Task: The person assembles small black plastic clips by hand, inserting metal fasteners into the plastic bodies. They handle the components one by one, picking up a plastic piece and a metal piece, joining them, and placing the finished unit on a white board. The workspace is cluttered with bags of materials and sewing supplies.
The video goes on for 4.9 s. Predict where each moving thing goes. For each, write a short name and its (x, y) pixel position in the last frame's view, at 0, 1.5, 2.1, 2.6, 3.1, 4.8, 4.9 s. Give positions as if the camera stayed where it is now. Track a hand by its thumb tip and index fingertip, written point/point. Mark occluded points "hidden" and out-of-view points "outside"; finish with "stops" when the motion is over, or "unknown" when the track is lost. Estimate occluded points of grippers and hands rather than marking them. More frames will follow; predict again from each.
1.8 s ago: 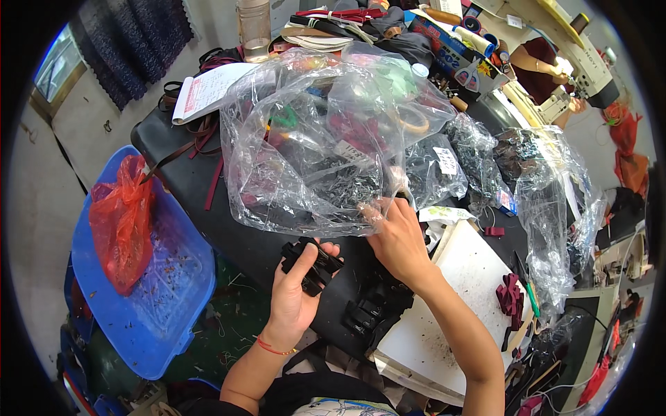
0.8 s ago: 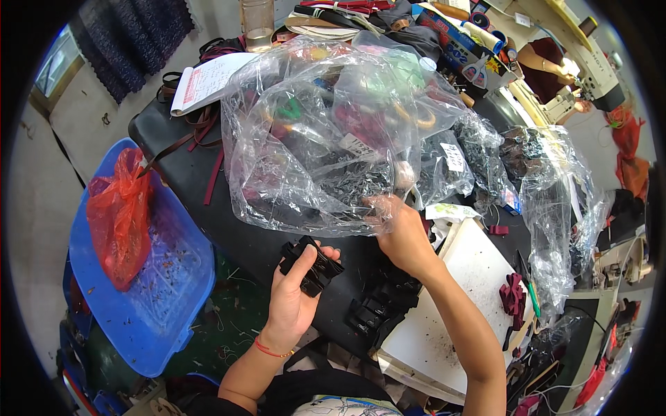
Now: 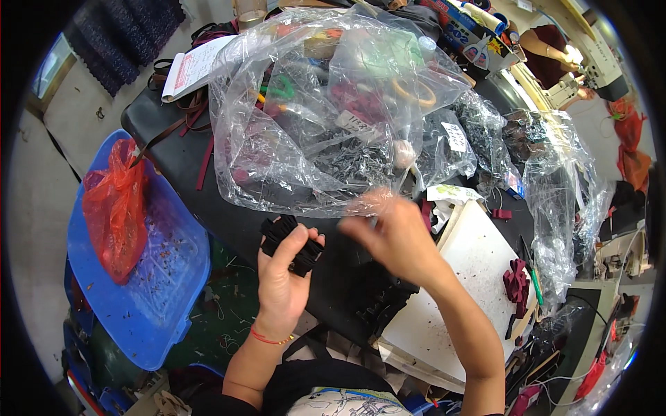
large clear plastic bag: (307, 120) (307, 120) (301, 99) (219, 65) (206, 60) stops
bunch of black ribbon bows: (291, 245) (321, 251) (314, 207) (236, 109) (278, 207) (270, 227) (269, 227)
black ribbon bow: hidden hidden hidden hidden (352, 231) (321, 225) (321, 229)
left hand: (303, 231)/(294, 221) (331, 247)/(325, 224) (345, 222)/(327, 149) (246, 102)/(241, 79) (303, 217)/(281, 171) (291, 228)/(268, 192) (288, 229)/(267, 192)
right hand: (349, 227)/(351, 213) (382, 239)/(370, 226) (332, 212)/(318, 183) (384, 173)/(378, 157) (363, 240)/(356, 222) (327, 240)/(335, 220) (319, 244)/(334, 232)

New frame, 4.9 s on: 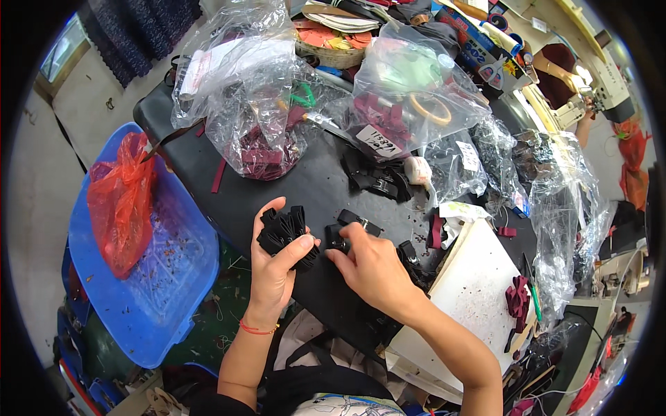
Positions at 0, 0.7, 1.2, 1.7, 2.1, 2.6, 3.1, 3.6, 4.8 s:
bunch of black ribbon bows: (286, 235) (281, 236) (301, 229) (302, 232) (303, 235) (298, 238) (300, 239) (307, 234) (289, 238)
black ribbon bow: (336, 239) (348, 241) (337, 215) hidden hidden hidden hidden hidden hidden
black ribbon bow: hidden hidden hidden (368, 180) (353, 163) (354, 226) (342, 226) (350, 228) (348, 224)
left hand: (306, 238)/(286, 200) (298, 235)/(274, 201) (320, 236)/(290, 201) (308, 230)/(297, 194) (312, 235)/(301, 194) (307, 244)/(291, 199) (311, 244)/(294, 200) (321, 240)/(297, 201) (293, 241)/(281, 200)
right hand: (334, 254)/(348, 243) (350, 260)/(362, 244) (340, 238)/(351, 218) (379, 199)/(386, 186) (355, 182)/(361, 165) (345, 253)/(351, 251) (353, 251)/(353, 245) (351, 254)/(358, 243) (346, 245)/(358, 221)

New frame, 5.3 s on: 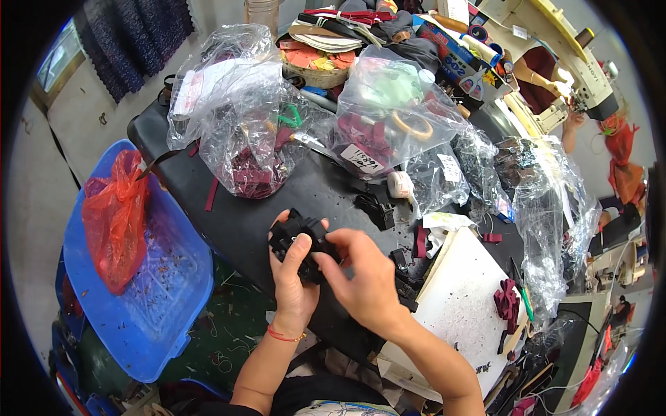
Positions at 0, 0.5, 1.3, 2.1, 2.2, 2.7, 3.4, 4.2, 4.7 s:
bunch of black ribbon bows: (300, 245) (294, 240) (294, 241) (312, 239) (319, 238) (324, 238) (408, 264) (432, 333) (434, 329)
long clear plastic bag: (541, 248) (541, 248) (541, 248) (541, 248) (541, 248) (541, 248) (556, 234) (519, 242) (519, 242)
black ribbon bow: (375, 209) (375, 209) (376, 215) (353, 224) (347, 226) hidden hidden hidden hidden
left hand: (303, 238)/(288, 211) (308, 234)/(290, 205) (303, 235)/(286, 205) (320, 228)/(310, 207) (324, 226)/(317, 208) (342, 232)/(336, 200) (426, 268)/(416, 228) (444, 321)/(448, 310) (446, 329)/(453, 298)
right hand: (322, 255)/(333, 233) (383, 222)/(391, 207) (374, 233)/(386, 218) (349, 240)/(361, 218) (343, 241)/(353, 218) (348, 262)/(366, 221) (528, 245)/(530, 240) (444, 346)/(469, 324) (499, 302)/(507, 289)

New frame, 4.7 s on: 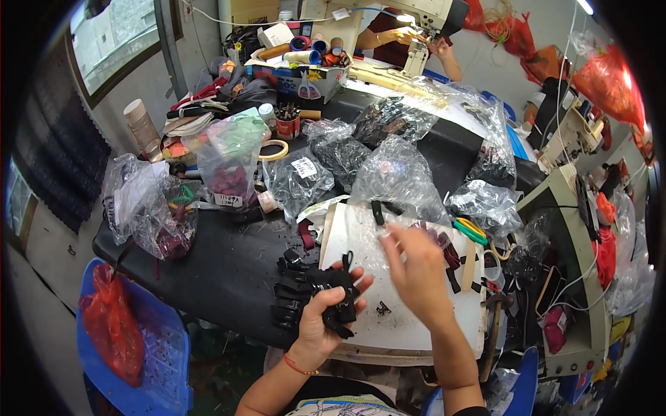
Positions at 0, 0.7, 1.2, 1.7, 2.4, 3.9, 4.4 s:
bunch of black ribbon bows: (334, 296) (337, 295) (328, 287) (319, 285) (318, 285) (316, 280) (339, 275)
left hand: (340, 292)/(342, 264) (353, 292)/(345, 268) (316, 264)/(319, 257) (325, 274)/(325, 255) (314, 264)/(324, 247) (304, 253)/(320, 242) (309, 254)/(326, 245)
right hand: (380, 245)/(388, 231) (362, 306)/(357, 281) (373, 237)/(386, 212) (339, 290)/(343, 266) (341, 280)/(339, 260) (378, 227)/(387, 206) (353, 272)/(352, 258)

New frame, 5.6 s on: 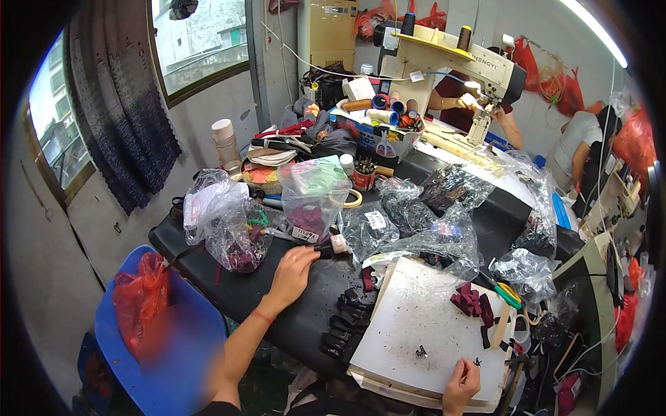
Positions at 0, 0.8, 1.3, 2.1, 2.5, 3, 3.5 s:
left hand: (306, 264)/(312, 257) (391, 349)/(396, 342) (355, 362)/(359, 357) (339, 322)/(342, 316) (339, 307)/(340, 307) (333, 304)/(338, 303) (338, 303)/(341, 301)
right hand: (462, 365)/(464, 361) (395, 362)/(406, 343) (361, 374)/(369, 358) (371, 363)/(386, 345) (392, 373)/(401, 363) (450, 378)/(460, 368) (463, 370)/(472, 355)

